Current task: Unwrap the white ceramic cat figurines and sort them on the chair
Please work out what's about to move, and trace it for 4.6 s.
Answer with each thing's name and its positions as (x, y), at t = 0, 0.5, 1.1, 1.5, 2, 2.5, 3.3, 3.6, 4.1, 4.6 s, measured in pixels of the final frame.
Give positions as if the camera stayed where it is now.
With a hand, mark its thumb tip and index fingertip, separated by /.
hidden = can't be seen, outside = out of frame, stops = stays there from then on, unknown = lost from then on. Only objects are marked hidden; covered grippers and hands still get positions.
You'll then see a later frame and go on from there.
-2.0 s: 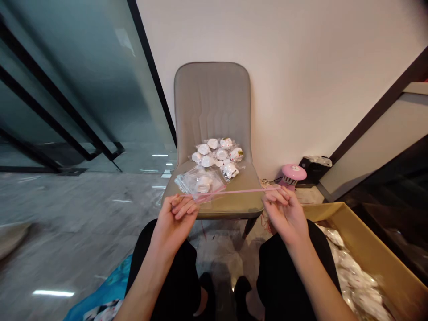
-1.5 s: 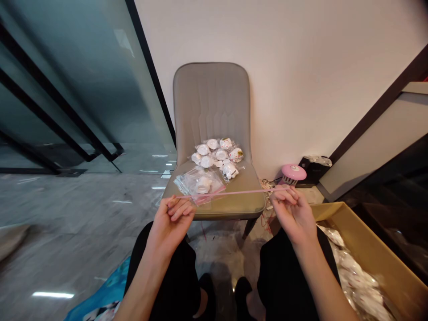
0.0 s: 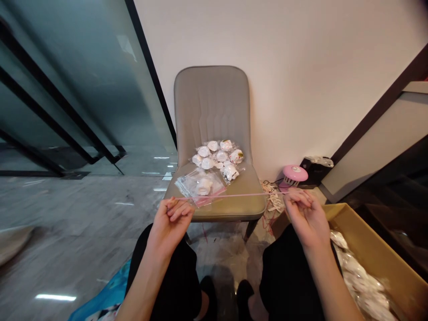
thin pink ribbon strip: (235, 195) (237, 194) (240, 202) (243, 216) (251, 193) (253, 195) (249, 196) (250, 195) (245, 195) (241, 198)
left hand: (178, 199)/(167, 209) (177, 199)/(166, 209) (178, 201)/(169, 213) (193, 223)/(188, 230) (225, 196)/(219, 204) (226, 197)/(221, 204) (221, 201)/(217, 207) (225, 200)/(218, 206) (220, 198)/(217, 204) (219, 201)/(214, 209)
right hand: (303, 193)/(313, 199) (305, 193)/(315, 199) (311, 199)/(320, 210) (297, 212)/(305, 222) (286, 189)/(292, 195) (277, 194)/(287, 196) (279, 195)/(283, 197) (284, 189)/(285, 194) (271, 178)/(265, 177) (239, 213)/(233, 201)

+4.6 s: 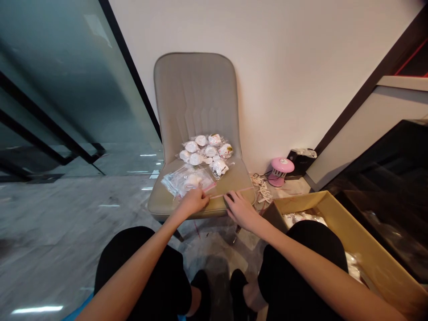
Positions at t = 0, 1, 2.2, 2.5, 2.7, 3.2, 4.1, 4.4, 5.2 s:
thin pink ribbon strip: (231, 193) (228, 194) (226, 195) (227, 195) (227, 195) (227, 198) (226, 197) (226, 198) (223, 200)
left hand: (208, 197)/(204, 206) (221, 217)/(222, 201) (216, 218)/(218, 202) (217, 216)/(219, 201) (217, 216)/(220, 202) (217, 218)/(222, 206) (212, 205)/(217, 202) (214, 207)/(219, 204) (205, 207)/(210, 206)
right hand: (228, 209)/(223, 197) (230, 207)/(224, 195) (233, 209)/(232, 193) (233, 209)/(231, 193) (233, 209)/(231, 194) (234, 209)/(230, 196) (236, 210)/(230, 196) stops

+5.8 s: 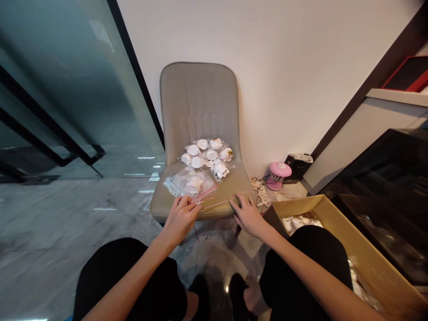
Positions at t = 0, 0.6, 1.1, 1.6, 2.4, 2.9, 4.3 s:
thin pink ribbon strip: (218, 204) (211, 207) (206, 209) (202, 211) (199, 212) (197, 211) (181, 217)
left hand: (198, 210)/(202, 209) (181, 215)/(185, 212) (171, 219)/(175, 215) (157, 225)/(162, 219) (148, 224)/(151, 219) (144, 221)/(144, 217) (111, 227)/(114, 219)

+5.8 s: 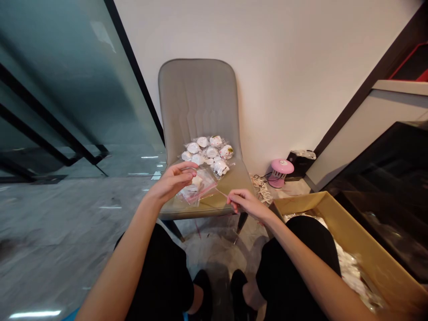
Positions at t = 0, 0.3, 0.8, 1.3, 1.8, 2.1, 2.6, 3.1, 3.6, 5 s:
thin pink ribbon strip: (215, 187) (215, 191) (218, 196) (220, 187) (222, 186) (222, 185) (222, 186) (222, 186) (223, 184) (223, 192)
left hand: (193, 176)/(196, 167) (188, 188)/(193, 182) (187, 196)/(192, 190) (184, 192)/(188, 187) (184, 192)/(187, 186) (183, 192)/(186, 186) (183, 192)/(186, 186) (182, 192)/(185, 185) (183, 191)/(186, 186) (187, 199)/(190, 200)
right hand: (228, 196)/(228, 204) (238, 195)/(238, 203) (246, 196)/(248, 203) (253, 187)/(250, 191) (257, 182)/(253, 182) (258, 183)/(256, 183) (259, 179)/(256, 182) (257, 183)/(254, 179) (258, 181)/(258, 182) (255, 186)/(252, 186)

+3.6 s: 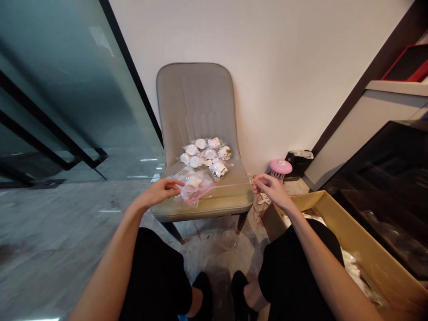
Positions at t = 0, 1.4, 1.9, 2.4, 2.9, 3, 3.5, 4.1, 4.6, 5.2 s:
left hand: (181, 192)/(184, 187) (186, 200)/(189, 202) (186, 194)/(188, 199) (187, 194)/(187, 200) (183, 194)/(183, 199) (183, 194)/(183, 199) (181, 195)/(181, 199) stops
right hand: (256, 182)/(255, 182) (253, 187)/(250, 186) (254, 185)/(254, 188) (256, 189)/(256, 192) (259, 186)/(259, 190) (259, 186)/(259, 190) (260, 186)/(260, 189) (263, 184)/(263, 188) stops

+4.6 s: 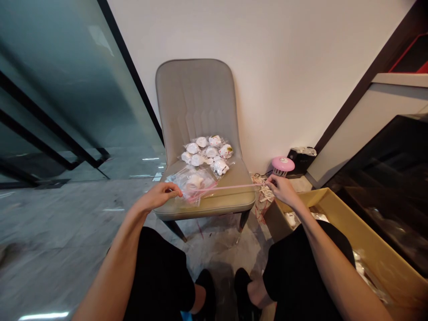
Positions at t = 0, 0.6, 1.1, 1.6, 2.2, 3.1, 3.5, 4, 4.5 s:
thin pink ribbon strip: (224, 187) (226, 187) (225, 186) (226, 189) (228, 186) (230, 186) (230, 185) (233, 200) (234, 198)
left hand: (182, 193)/(181, 197) (182, 192)/(180, 196) (179, 192)/(178, 196) (183, 195)/(182, 201) (180, 191)/(180, 195) (182, 189)/(183, 194) (184, 185)/(185, 190) (199, 211)/(195, 217) (190, 215)/(188, 218)
right hand: (266, 183)/(267, 186) (268, 182)/(268, 186) (269, 182)/(270, 185) (269, 181)/(270, 185) (277, 183)/(278, 186) (277, 183)/(277, 187) (271, 186)/(272, 189) (275, 188)/(275, 191) (272, 181)/(271, 184)

